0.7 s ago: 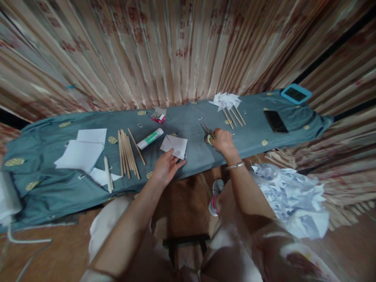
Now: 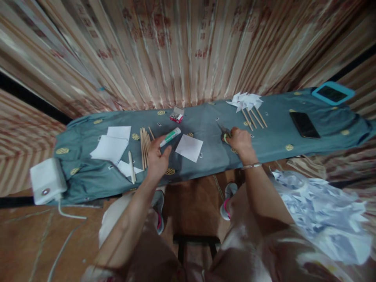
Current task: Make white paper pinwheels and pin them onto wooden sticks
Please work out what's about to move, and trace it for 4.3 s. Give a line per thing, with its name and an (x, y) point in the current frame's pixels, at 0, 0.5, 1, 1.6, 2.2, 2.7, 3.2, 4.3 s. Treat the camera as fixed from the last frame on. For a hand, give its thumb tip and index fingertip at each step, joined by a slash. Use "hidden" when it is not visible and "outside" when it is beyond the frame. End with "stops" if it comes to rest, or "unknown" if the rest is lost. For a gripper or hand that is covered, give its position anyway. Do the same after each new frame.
green and white glue stick: (171, 136) (171, 137) (176, 134) (189, 142) (201, 133) (201, 132) (199, 133) (193, 135)
white glue stick cap: (163, 143) hidden hidden (182, 156) (184, 155) (177, 148) (171, 142) (171, 142)
left hand: (171, 147)/(168, 139) (169, 145)/(171, 137) (176, 141)/(176, 138) (186, 146)/(190, 148) (188, 145)/(192, 149) (177, 145)/(180, 139) (191, 162)/(194, 153) (194, 165)/(195, 154)
right hand: (225, 138)/(230, 135) (223, 138)/(230, 137) (223, 137)/(230, 139) (209, 133)/(206, 138) (199, 135)/(198, 139) (198, 135)/(197, 138) (192, 140)/(197, 140) (186, 145)/(192, 142)

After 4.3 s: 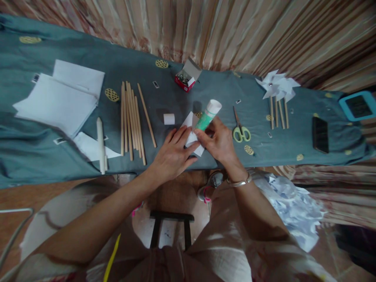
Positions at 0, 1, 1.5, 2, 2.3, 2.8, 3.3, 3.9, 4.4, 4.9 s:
green and white glue stick: (207, 118) (204, 124) (208, 122) (207, 120) (204, 120) (202, 121) (201, 124) (204, 124) (206, 121) (202, 120)

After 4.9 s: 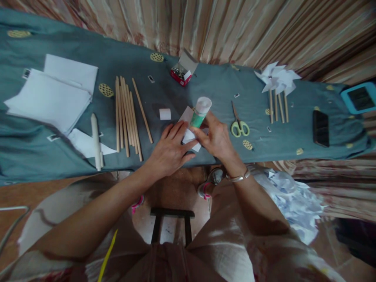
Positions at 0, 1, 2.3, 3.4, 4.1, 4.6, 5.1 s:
green and white glue stick: (199, 115) (225, 102) (212, 112) (196, 114) (175, 101) (172, 97) (172, 97)
white glue stick cap: (165, 114) (165, 114) (181, 119) (175, 118) (161, 107) (158, 103) (158, 105)
left hand: (193, 155)/(198, 142) (193, 154)/(197, 139) (183, 125)/(182, 114) (178, 123)/(177, 113) (167, 109)/(164, 103) (166, 107)/(160, 95) (188, 146)/(189, 141)
right hand: (189, 128)/(194, 119) (211, 106)/(214, 110) (213, 110)/(210, 112) (194, 111)/(191, 114) (205, 119)/(204, 116) (205, 142)/(202, 130) (205, 149)/(199, 135)

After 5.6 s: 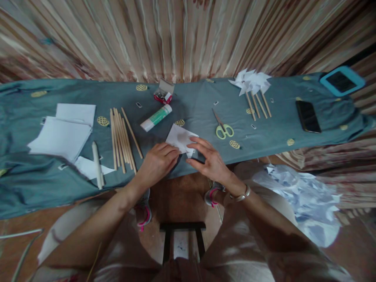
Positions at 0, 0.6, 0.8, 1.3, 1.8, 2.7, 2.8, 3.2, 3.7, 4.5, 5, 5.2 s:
white paper square for a pinwheel: (182, 140) (184, 148) (185, 148) (185, 148) (185, 148) (185, 148) (185, 148) (185, 149) (184, 148) (181, 150) stops
left hand: (179, 157)/(180, 155) (183, 168)/(186, 163) (182, 167)/(187, 163) (183, 166)/(188, 164) (184, 166)/(188, 164) (184, 165)/(189, 163) (184, 165)/(188, 163) (184, 164)/(188, 163) (184, 165)/(188, 163) (171, 157)/(176, 156) (181, 166)/(183, 164) (180, 166)/(181, 165)
right hand: (187, 161)/(186, 149) (187, 160)/(187, 162) (188, 160)/(188, 162) (188, 160)/(190, 162) (189, 160)/(188, 158) (190, 159)/(187, 151) (190, 159)/(187, 152) (192, 159)/(185, 155) (193, 163)/(182, 156) (195, 159)/(188, 153) (192, 166)/(186, 157) (190, 168)/(187, 157)

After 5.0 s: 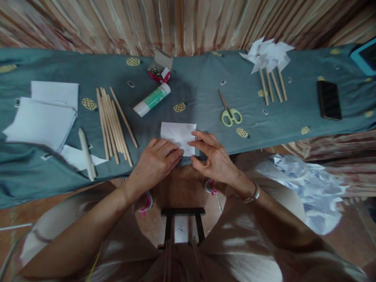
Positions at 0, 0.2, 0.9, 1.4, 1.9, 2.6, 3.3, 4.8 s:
left hand: (181, 156)/(182, 154) (179, 156)/(180, 155) (181, 161)/(184, 157) (181, 161)/(184, 159) (182, 161)/(184, 159) (183, 162)/(184, 159) (179, 158)/(181, 156) (172, 158)/(176, 157)
right hand: (193, 156)/(187, 146) (191, 159)/(187, 146) (188, 151)/(186, 152) (187, 151)/(186, 151) (187, 151)/(186, 151) (189, 152)/(181, 150) (197, 147)/(185, 141) (192, 161)/(188, 149)

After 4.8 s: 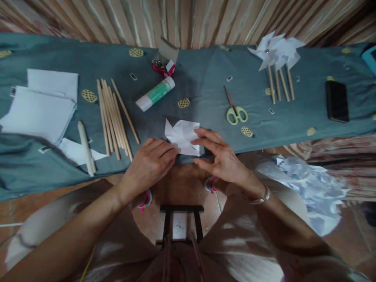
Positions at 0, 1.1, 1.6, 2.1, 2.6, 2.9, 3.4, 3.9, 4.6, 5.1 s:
left hand: (175, 155)/(178, 154) (175, 158)/(181, 156) (175, 159)/(180, 156) (180, 161)/(187, 155) (180, 159)/(186, 155) (181, 158)/(187, 154) (181, 158)/(187, 154) (181, 159)/(187, 154) (182, 160)/(186, 155) (175, 153)/(181, 149)
right hand: (195, 159)/(191, 147) (192, 154)/(192, 154) (190, 152)/(189, 153) (192, 146)/(189, 148) (191, 145)/(189, 147) (191, 145)/(189, 147) (190, 145)/(187, 146) (187, 145)/(181, 143) (189, 153)/(177, 144) (202, 143)/(193, 130)

